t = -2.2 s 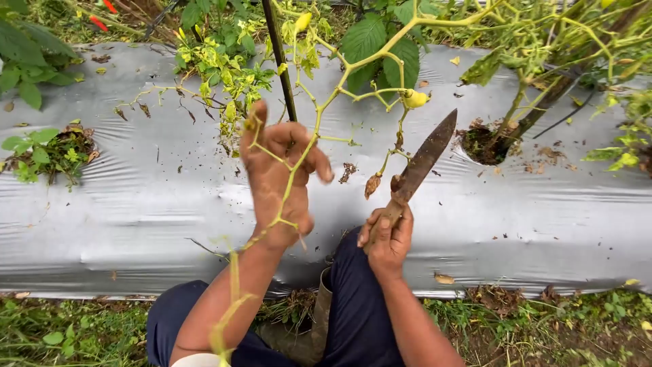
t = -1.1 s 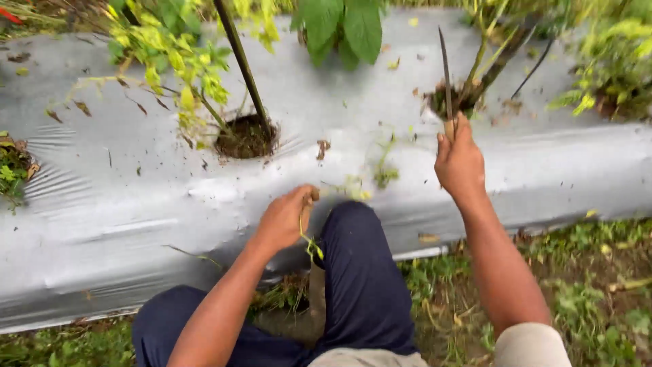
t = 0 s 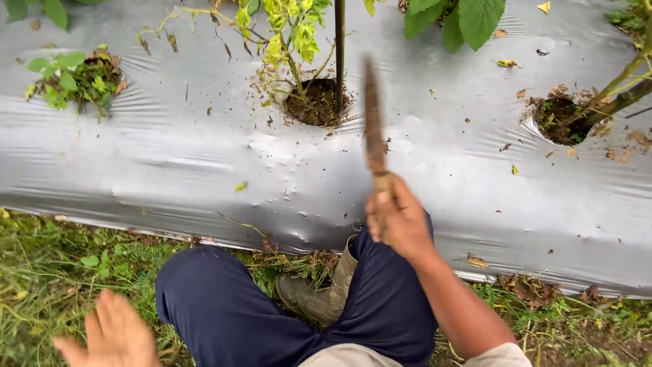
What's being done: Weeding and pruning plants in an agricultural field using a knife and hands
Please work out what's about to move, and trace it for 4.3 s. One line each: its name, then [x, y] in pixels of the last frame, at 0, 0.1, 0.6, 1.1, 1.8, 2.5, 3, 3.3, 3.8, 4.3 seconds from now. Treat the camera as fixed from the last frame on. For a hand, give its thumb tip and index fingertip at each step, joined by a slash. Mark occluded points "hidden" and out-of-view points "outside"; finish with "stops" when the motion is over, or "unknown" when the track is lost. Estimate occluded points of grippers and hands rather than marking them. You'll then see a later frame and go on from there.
knife with wooden handle: [376, 151] [319, 167] [236, 148] [324, 148] [366, 151] [356, 122] [370, 154] [358, 156] [359, 109] [348, 115]
long pale green chili branch: [93, 284] [60, 295] stops
thin twig with withered leaves: [196, 16] [196, 16] [196, 16] [196, 16] [196, 16] [242, 31] [250, 42] [258, 70] [262, 81] [261, 76]
left hand: [57, 351]/[91, 306] [90, 284]/[115, 235] [267, 153]/[282, 156] [343, 155]/[344, 145] [322, 68]/[301, 50] [318, 70]/[310, 69] [303, 72]/[294, 45] [299, 71]/[298, 65] [304, 93]/[305, 87] [301, 94]/[303, 89]
right hand: [381, 193]/[375, 172] [341, 204]/[332, 174] [388, 143]/[399, 119] [341, 186]/[345, 148] [374, 190]/[381, 156] [358, 150]/[364, 117] [375, 198]/[383, 169] [368, 197]/[374, 165] [370, 122]/[366, 90] [365, 145]/[360, 120]

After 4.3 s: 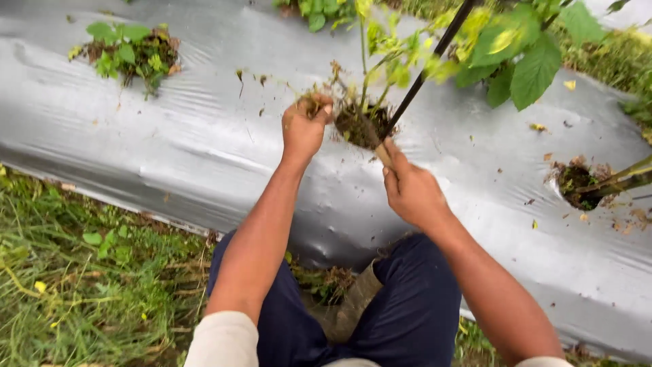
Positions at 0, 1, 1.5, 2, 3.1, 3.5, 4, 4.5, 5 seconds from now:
knife with wooden handle: [375, 141] [479, 176] [484, 167] [472, 158] [450, 161] [450, 160] [460, 166] [363, 178] [358, 199]
thin twig with withered leaves: [287, 90] [314, 99] [224, 87] hidden hidden hidden hidden hidden hidden
short stem stub: hidden hidden hidden hidden hidden hidden hidden [315, 105] [334, 109]
left hand: [326, 112]/[330, 106] [340, 130]/[343, 103] [238, 102]/[234, 96] [215, 231]/[200, 218] [333, 104]/[328, 106] [326, 113]/[322, 104] [325, 104]/[318, 108] [319, 118]/[313, 121] [336, 124]/[333, 125]
right hand: [390, 175]/[387, 147] [441, 223]/[430, 207] [450, 213]/[437, 200] [443, 208]/[430, 194] [429, 208]/[416, 198] [430, 205]/[417, 195] [436, 209]/[424, 197] [377, 225]/[377, 192] [361, 251]/[368, 212]

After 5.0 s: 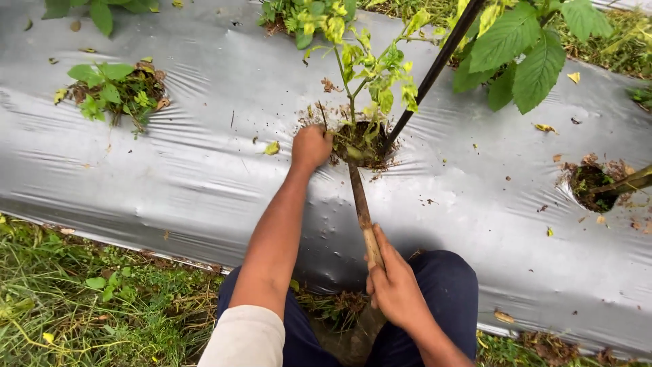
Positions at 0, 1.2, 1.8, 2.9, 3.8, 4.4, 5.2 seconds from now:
knife with wooden handle: [363, 212] [344, 174] [365, 200] [388, 229] [543, 247] [410, 248] outside
short stem stub: [324, 120] [307, 115] [304, 136] [249, 231] hidden hidden hidden
left hand: [327, 136]/[324, 136] [317, 121]/[315, 126] [301, 136]/[297, 139] [262, 244]/[249, 246] [432, 286]/[450, 266] [380, 349]/[370, 311] outside
right hand: [373, 265]/[374, 224] [362, 195]/[357, 179] [383, 234]/[377, 206] [419, 267]/[404, 234] [537, 303]/[536, 266] [442, 287]/[427, 256] outside

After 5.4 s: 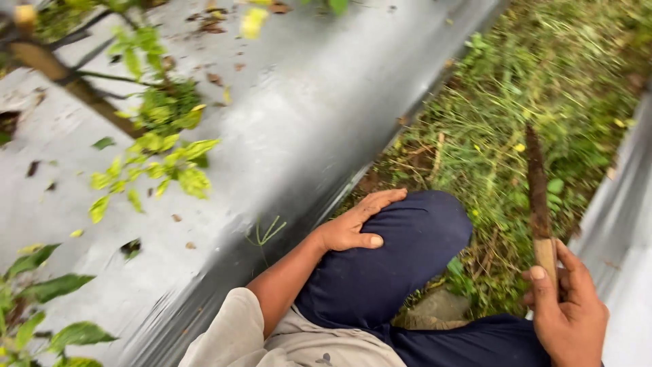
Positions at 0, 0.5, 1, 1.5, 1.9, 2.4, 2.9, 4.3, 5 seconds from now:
knife with wooden handle: [540, 216] [468, 88] [369, 77] [309, 90] [262, 45] [246, 46] outside hidden outside
left hand: [381, 240]/[399, 197] [364, 166]/[371, 142] [296, 130]/[282, 118] [259, 107]/[235, 78] [243, 113]/[240, 95] [241, 113]/[240, 104] [206, 48]/[192, 37] [181, 60]/[169, 53] [143, 13]/[128, 28]
right hand: [536, 275]/[554, 247] [485, 127]/[483, 104] [389, 102]/[388, 83] [330, 115]/[328, 96] [277, 72]/[279, 47] [267, 69]/[261, 45] outside [135, 36]/[99, 24] [171, 41]/[142, 14]

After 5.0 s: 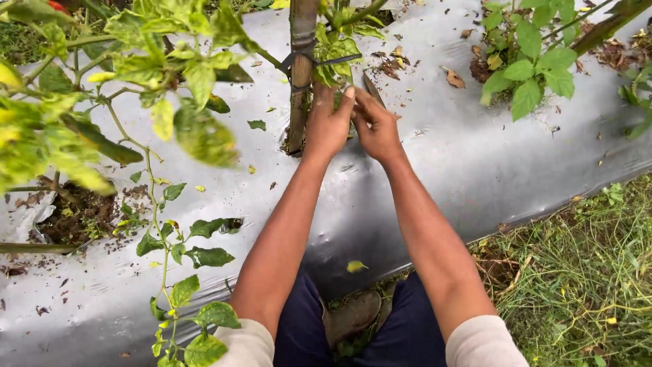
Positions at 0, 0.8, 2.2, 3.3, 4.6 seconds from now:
left hand: [350, 89]/[330, 83] [370, 126]/[369, 99] [347, 101]/[343, 108] [346, 103]/[341, 95] [349, 99]/[339, 95]
right hand: [353, 109]/[349, 83] [359, 130]/[367, 113] [356, 140]/[357, 139] [332, 132]/[334, 141] [344, 140]/[339, 140]

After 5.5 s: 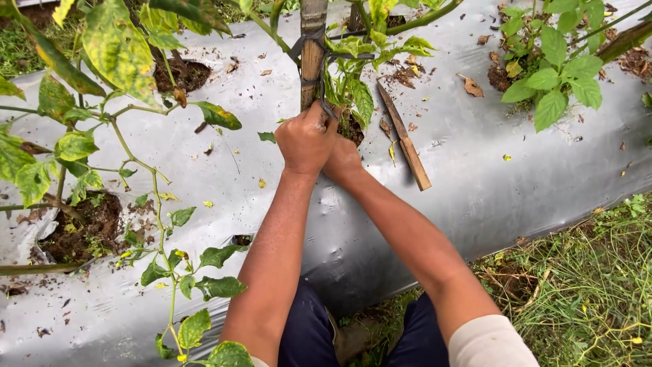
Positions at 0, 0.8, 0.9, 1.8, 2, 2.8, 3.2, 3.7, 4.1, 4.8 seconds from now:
left hand: [333, 112]/[323, 110] [337, 111]/[325, 111] [336, 111]/[324, 111] [326, 117]/[320, 115] [322, 115]/[315, 113] [294, 148]/[292, 118] [301, 141]/[307, 136] [274, 236]/[273, 236] [233, 204]/[206, 182] [288, 147]/[269, 124]
right hand: [320, 148]/[324, 152] [338, 149]/[341, 154] [331, 156]/[337, 160] [311, 140]/[314, 147] [313, 144]/[315, 149] [347, 183]/[345, 172] [344, 182]/[345, 171] [352, 179]/[355, 168] stops

